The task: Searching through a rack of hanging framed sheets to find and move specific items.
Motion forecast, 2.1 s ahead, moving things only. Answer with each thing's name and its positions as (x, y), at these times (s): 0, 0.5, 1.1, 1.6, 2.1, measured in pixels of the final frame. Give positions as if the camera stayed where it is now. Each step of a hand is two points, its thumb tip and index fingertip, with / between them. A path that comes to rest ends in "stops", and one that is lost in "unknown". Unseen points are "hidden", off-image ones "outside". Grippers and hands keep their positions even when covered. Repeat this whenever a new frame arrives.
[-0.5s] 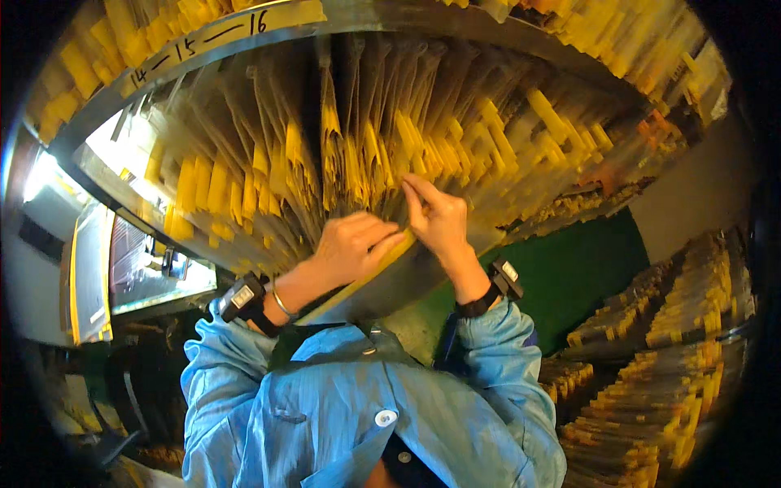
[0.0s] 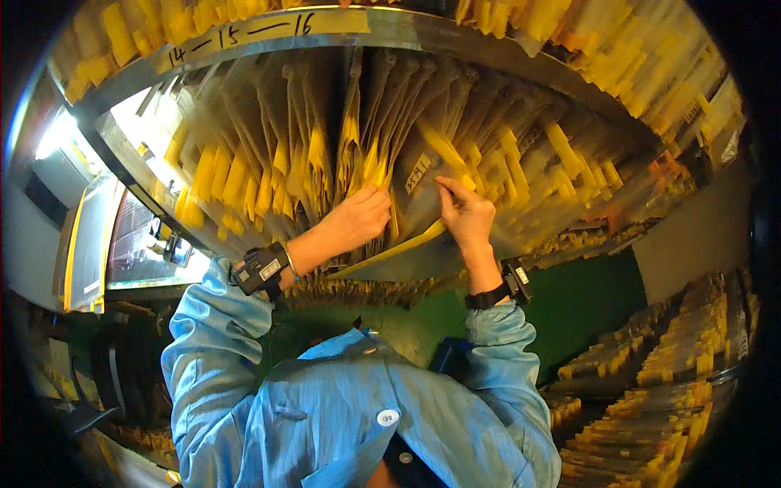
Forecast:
translucent sheet with yellow taped edge: (421, 254) (456, 267) (491, 252) (492, 257) (443, 268)
left hand: (384, 221)/(382, 210) (428, 248)/(428, 238) (456, 217)/(462, 200) (451, 222)/(463, 211) (431, 221)/(441, 206)
right hand: (442, 186)/(442, 179) (493, 191)/(495, 186) (516, 188)/(517, 183) (506, 198)/(508, 192) (460, 198)/(466, 193)

